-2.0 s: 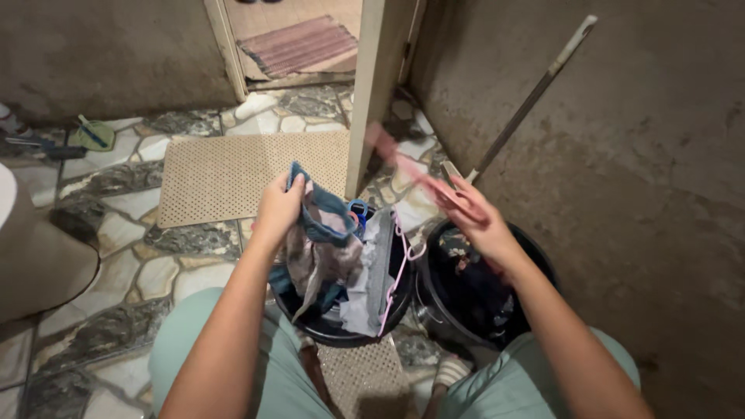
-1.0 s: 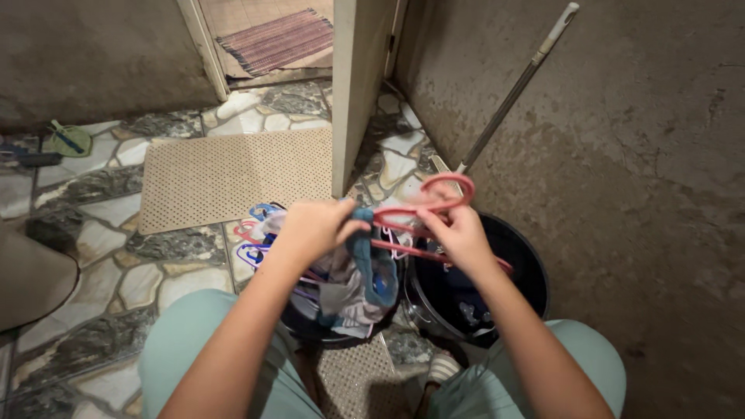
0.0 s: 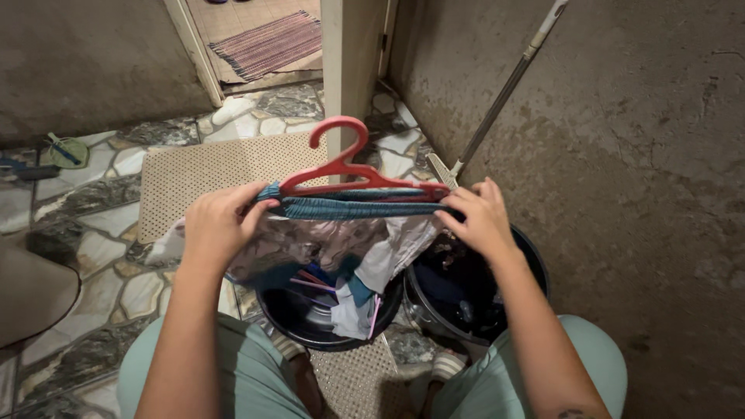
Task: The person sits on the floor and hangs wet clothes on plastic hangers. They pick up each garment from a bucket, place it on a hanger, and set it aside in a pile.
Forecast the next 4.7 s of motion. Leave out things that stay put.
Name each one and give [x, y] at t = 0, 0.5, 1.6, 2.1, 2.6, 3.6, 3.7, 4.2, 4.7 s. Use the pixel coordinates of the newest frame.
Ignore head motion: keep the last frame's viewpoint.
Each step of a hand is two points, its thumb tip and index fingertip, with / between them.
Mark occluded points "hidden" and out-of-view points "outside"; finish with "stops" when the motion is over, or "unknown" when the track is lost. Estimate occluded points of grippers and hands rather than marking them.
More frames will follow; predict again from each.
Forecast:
red plastic hanger: [347, 180] [359, 185] [380, 205] [427, 192] [422, 177] [424, 187] [424, 188] [346, 182] [311, 205]
pale pink shirt with teal collar: [326, 239] [345, 243] [355, 255] [373, 248] [369, 239] [376, 246] [393, 253] [357, 237] [345, 231]
left hand: [274, 202]/[265, 185] [303, 205]/[287, 196] [278, 204]/[291, 201] [319, 230]/[328, 238] [278, 180]/[261, 186] [274, 196]/[270, 206] [329, 228]/[309, 231] [286, 204]/[278, 180] [236, 225]/[247, 203]
right hand: [439, 215]/[445, 205] [406, 218]/[412, 201] [412, 220]/[432, 198] [454, 197]/[466, 175] [461, 193]/[472, 183] [453, 199]/[462, 185] [454, 197]/[464, 184] [437, 230]/[460, 188] [446, 174]/[441, 170]

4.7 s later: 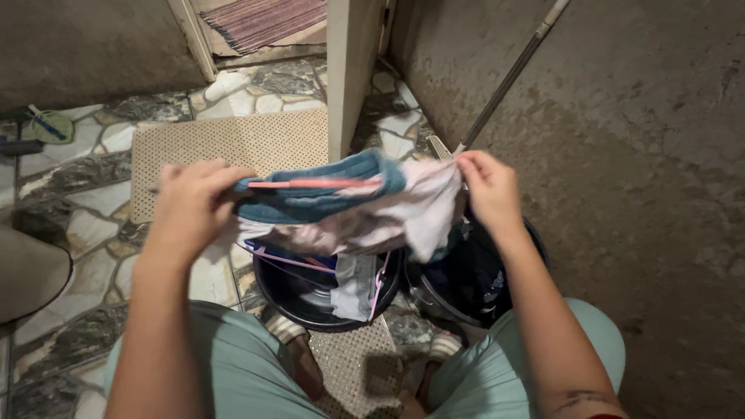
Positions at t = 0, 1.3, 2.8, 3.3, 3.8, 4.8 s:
red plastic hanger: [317, 184] [393, 242] [379, 244] stops
pale pink shirt with teal collar: [349, 212] [359, 247] [350, 288] stops
dark floral garment: hidden [448, 224] [419, 196] [331, 219] [285, 222] [334, 192]
thin purple hanger: hidden hidden hidden hidden [329, 219] [461, 239]
left hand: [237, 202]/[249, 179] [345, 223]/[355, 230] [407, 210]/[390, 160] [314, 186]/[299, 177] [289, 203]/[263, 198] [325, 158]/[320, 161]
right hand: [456, 156]/[451, 153] [376, 267]/[386, 256] [445, 169]/[438, 156] [373, 200]/[371, 206] [316, 236]/[319, 236] [427, 180]/[421, 173]

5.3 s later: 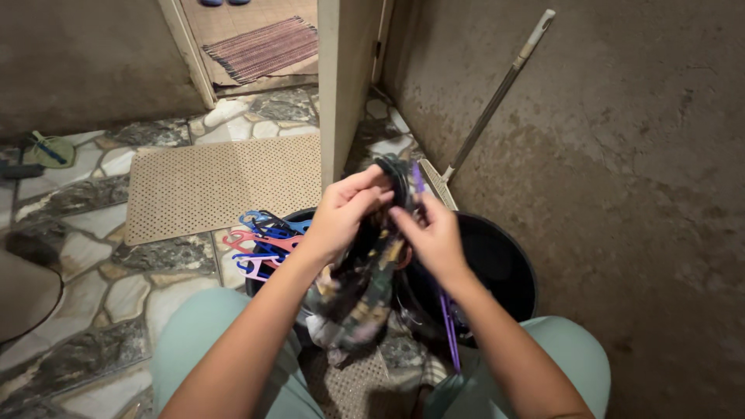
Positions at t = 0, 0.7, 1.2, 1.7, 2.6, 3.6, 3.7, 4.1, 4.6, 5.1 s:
dark floral garment: [367, 262] [400, 224] [360, 225] [344, 263] [330, 264] [349, 239] [340, 244] [334, 256] [323, 249] [332, 236]
thin purple hanger: [438, 268] [469, 241] [470, 256] [423, 267] [407, 225] [417, 226] [416, 233] [405, 229] [394, 187] [372, 170]
left hand: [375, 191]/[386, 172] [334, 192]/[319, 193] [295, 150]/[305, 164] [370, 216]/[369, 226] [316, 192]/[311, 189] [323, 169]/[328, 174] [312, 167]/[319, 179] [367, 191]/[352, 186] [360, 194]/[347, 190] [323, 173]/[322, 161]
right hand: [393, 213]/[399, 206] [491, 175]/[483, 174] [448, 194]/[447, 194] [381, 237]/[389, 226] [425, 212]/[409, 219] [450, 187]/[434, 193] [442, 193]/[429, 200] [437, 194]/[420, 199] [411, 211]/[433, 191] [363, 268]/[360, 252]

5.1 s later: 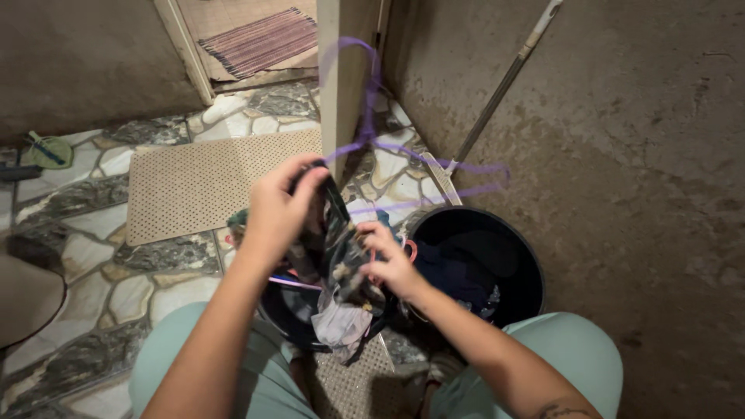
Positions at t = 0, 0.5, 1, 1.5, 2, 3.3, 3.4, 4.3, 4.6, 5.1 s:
dark floral garment: [332, 239] [329, 233] [343, 227] [365, 219] [315, 240] [340, 329] stops
thin purple hanger: [372, 169] [341, 180] [350, 178] [401, 159] [358, 202] [403, 236] stops
navy strappy top: [454, 277] [454, 277] [454, 277] [454, 277] [454, 277] [463, 261] [474, 255] [391, 190] [377, 221] [330, 253]
left hand: [321, 174]/[321, 161] [271, 192]/[274, 174] [297, 185]/[296, 173] [258, 156]/[231, 138] [299, 198]/[323, 213] [397, 251]/[390, 247] [409, 255]/[402, 247] [273, 146]/[274, 182] [393, 243]/[376, 203] [306, 172]/[353, 170]
right hand: [366, 269]/[362, 252] [446, 209]/[452, 214] [410, 218]/[431, 171] [431, 195]/[429, 184] [351, 256]/[346, 246] [487, 222]/[484, 224] [510, 213]/[504, 216] [508, 160]/[495, 130] [403, 159]/[394, 148] [386, 218]/[384, 199]

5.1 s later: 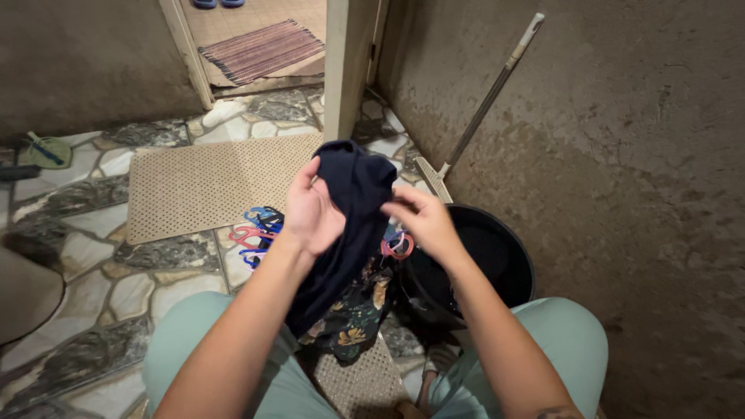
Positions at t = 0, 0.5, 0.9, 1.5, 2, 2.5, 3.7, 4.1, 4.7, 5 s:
navy strappy top: [349, 221] [393, 202] [367, 219] [349, 218] [344, 264] [332, 261] [340, 268] [347, 268] [348, 277] [353, 275]
light pink plastic hanger: [282, 258] [282, 258] [282, 258] hidden hidden hidden [312, 219] [342, 174] [394, 206] [404, 204]
left hand: [320, 159]/[362, 158] [259, 144]/[252, 165] [291, 136]/[313, 125] [273, 130]/[281, 103] [344, 200]/[349, 203] [284, 259]/[282, 258] [292, 217]/[290, 214] [317, 225]/[315, 215] [379, 245]/[379, 215] [355, 215]/[348, 225]
right hand: [389, 204]/[386, 189] [499, 156]/[491, 158] [426, 184]/[435, 167] [439, 153]/[427, 156] [384, 210]/[381, 215] [356, 241]/[361, 250] [370, 242]/[372, 252] [373, 213]/[356, 232] [407, 220]/[384, 225] [421, 213]/[406, 207]

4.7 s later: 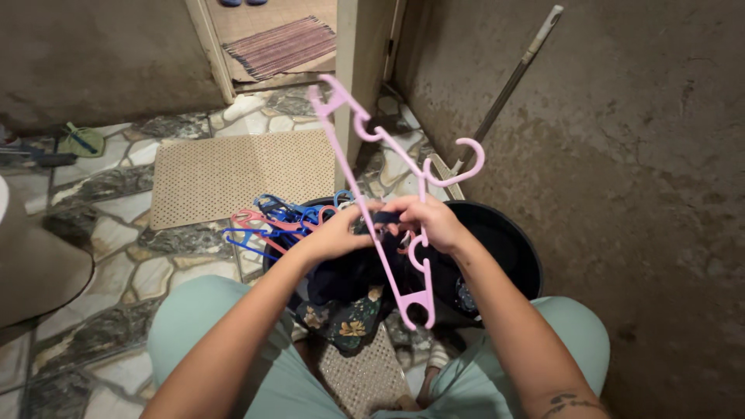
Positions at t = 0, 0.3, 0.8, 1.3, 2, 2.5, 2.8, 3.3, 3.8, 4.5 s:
navy strappy top: [349, 268] [353, 266] [339, 251] [344, 250] [341, 251] [334, 251] [330, 239] [373, 241] [370, 250] [375, 229]
light pink plastic hanger: [390, 198] [401, 199] [403, 206] [398, 207] [398, 185] [360, 111] [283, 80] [349, 156] [361, 154] [380, 80]
left hand: [379, 237]/[381, 209] [358, 208]/[351, 218] [299, 159]/[303, 161] [343, 184]/[332, 176] [343, 183]/[333, 183] [273, 151]/[283, 154] [209, 140]/[212, 144] [266, 162]/[265, 163] [282, 169]/[285, 170] [341, 197]/[266, 154]
right hand: [409, 215]/[386, 219] [423, 208]/[410, 202] [436, 188]/[426, 192] [430, 190]/[418, 192] [399, 208]/[423, 193] [357, 250]/[363, 242] [440, 186]/[439, 196] [481, 156]/[461, 135] [428, 182]/[431, 163] [459, 108]/[454, 109]

